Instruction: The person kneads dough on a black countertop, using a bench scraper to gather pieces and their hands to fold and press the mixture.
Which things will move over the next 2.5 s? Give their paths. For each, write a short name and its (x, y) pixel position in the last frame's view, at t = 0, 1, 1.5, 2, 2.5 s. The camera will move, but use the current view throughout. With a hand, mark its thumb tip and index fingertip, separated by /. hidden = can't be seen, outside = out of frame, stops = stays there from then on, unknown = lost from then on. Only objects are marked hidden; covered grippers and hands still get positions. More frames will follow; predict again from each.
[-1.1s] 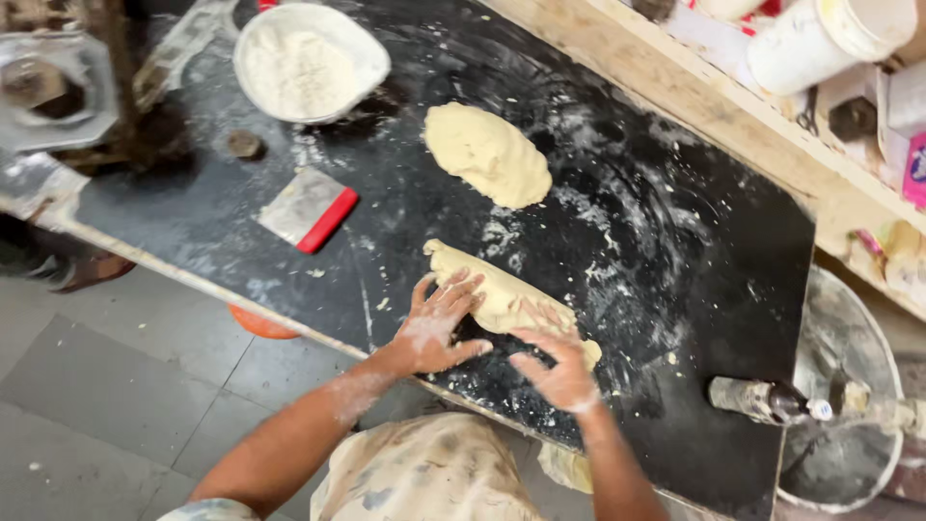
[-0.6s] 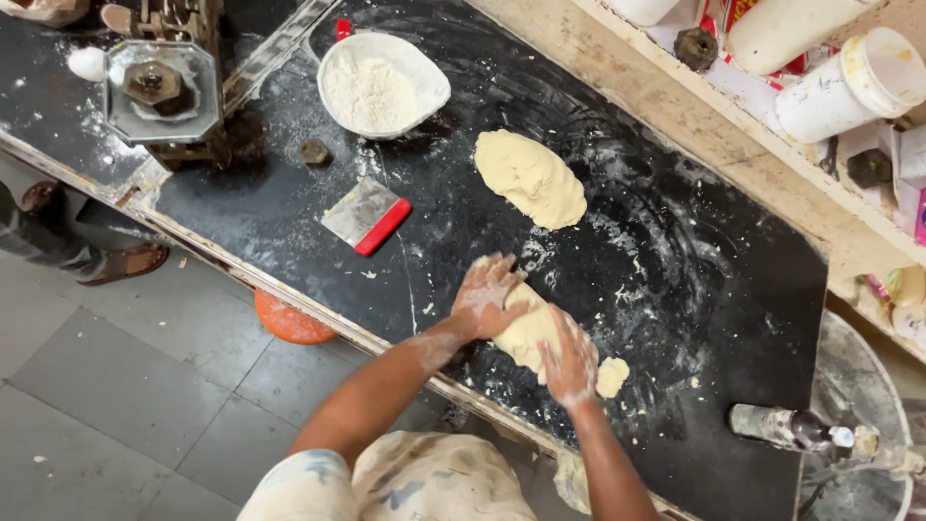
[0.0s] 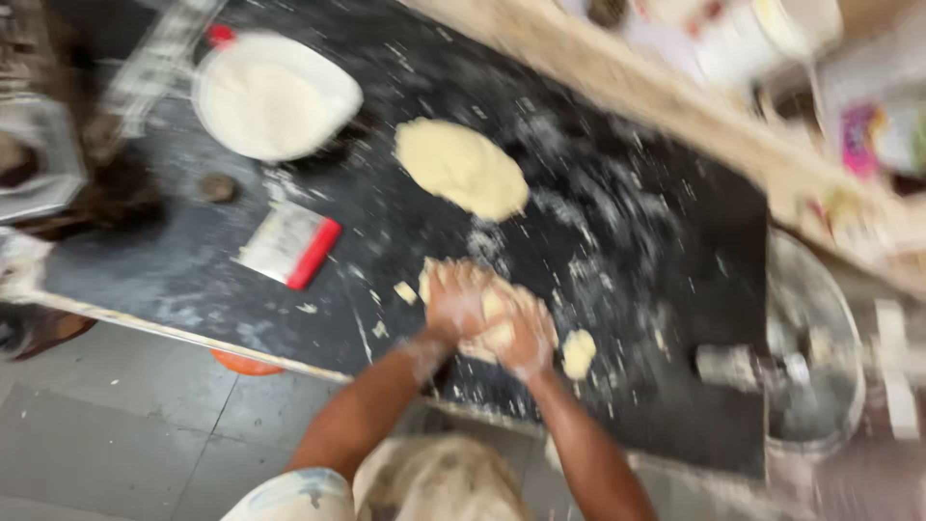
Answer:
elongated piece of pale dough: (489, 308) (556, 311) (555, 317) (557, 324) (562, 327)
left hand: (510, 320)/(493, 275) (577, 334)/(572, 290) (545, 381)/(540, 319) (558, 323)/(559, 291) (440, 369)/(439, 354)
right hand: (476, 339)/(500, 288) (533, 329)/(581, 292) (539, 377)/(561, 336) (567, 327)/(586, 303) (599, 334)/(616, 307)

